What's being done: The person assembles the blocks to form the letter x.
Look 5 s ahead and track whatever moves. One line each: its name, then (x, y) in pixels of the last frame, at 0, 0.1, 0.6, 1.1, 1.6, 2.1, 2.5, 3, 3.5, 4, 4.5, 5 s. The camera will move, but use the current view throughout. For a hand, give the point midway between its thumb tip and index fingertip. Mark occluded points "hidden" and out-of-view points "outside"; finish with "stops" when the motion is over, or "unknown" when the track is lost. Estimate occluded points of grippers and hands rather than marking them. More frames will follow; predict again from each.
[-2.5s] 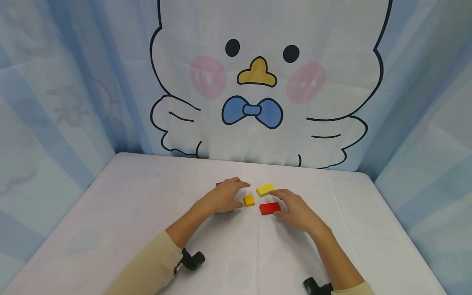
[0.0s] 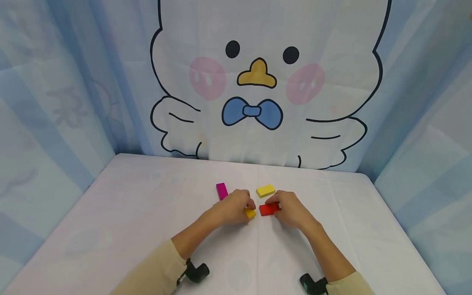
red rectangular block: (269, 210) (270, 209) (270, 210) (270, 212) (272, 216) (274, 217) (272, 220) (269, 225) (266, 227) stops
left hand: (254, 214) (254, 217) (255, 219) (252, 218) (245, 224) (247, 231) (247, 233) (247, 235) unknown
right hand: (271, 208) (271, 208) (272, 209) (272, 212) (274, 215) (275, 217) (275, 220) (271, 225) (268, 228) stops

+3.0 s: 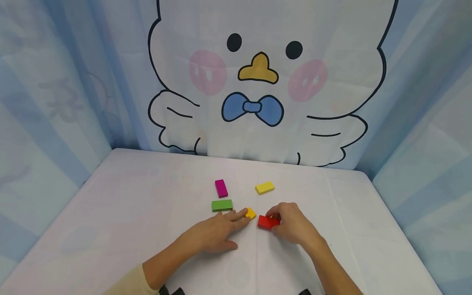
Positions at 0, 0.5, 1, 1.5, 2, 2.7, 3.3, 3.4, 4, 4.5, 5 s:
red rectangular block: (268, 223) (266, 225) (265, 225) (265, 227) (264, 227) (260, 227) stops
right hand: (271, 223) (268, 226) (265, 225) (267, 227) (266, 229) (261, 228) stops

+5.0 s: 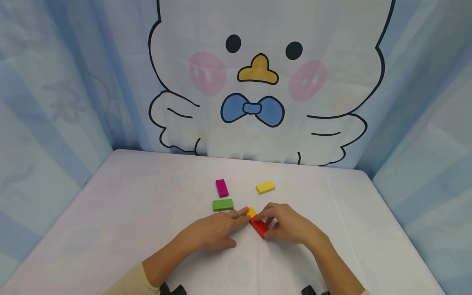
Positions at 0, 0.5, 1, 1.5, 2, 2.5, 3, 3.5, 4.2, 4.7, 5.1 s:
green rectangular block: (223, 205) (223, 205) (224, 207) (224, 207) (224, 207) (223, 208) (222, 207) (224, 212) (232, 219) stops
left hand: (245, 232) (235, 211) (231, 209) (228, 209) (228, 208) (226, 209) (225, 207) (229, 214) (235, 221) stops

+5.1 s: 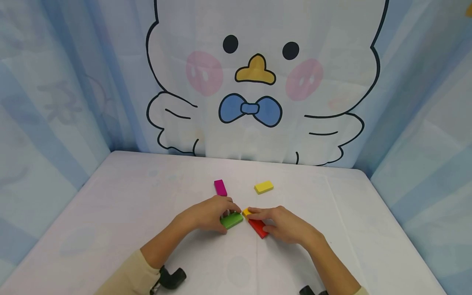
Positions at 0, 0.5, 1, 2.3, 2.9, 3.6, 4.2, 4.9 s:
right hand: (256, 222) (256, 222) (257, 221) (257, 221) (257, 221) (257, 221) (256, 220) (264, 213)

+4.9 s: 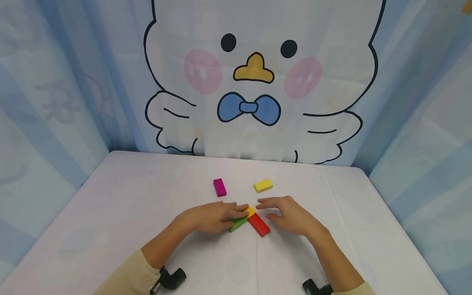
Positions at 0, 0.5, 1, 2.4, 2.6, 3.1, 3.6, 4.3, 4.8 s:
right hand: (263, 212) (265, 210) (270, 203) (266, 185) stops

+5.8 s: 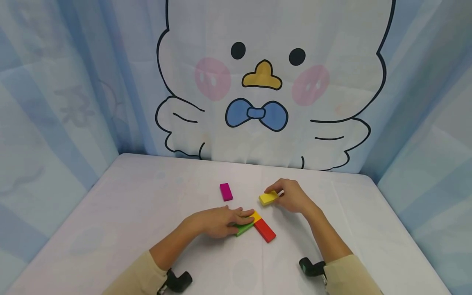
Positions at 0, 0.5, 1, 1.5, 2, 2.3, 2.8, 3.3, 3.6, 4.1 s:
yellow rectangular block: (268, 198) (268, 201) (269, 204) (269, 205) (268, 207) (269, 208) (268, 209) stops
right hand: (271, 195) (270, 199) (271, 201) (272, 203) (271, 205) stops

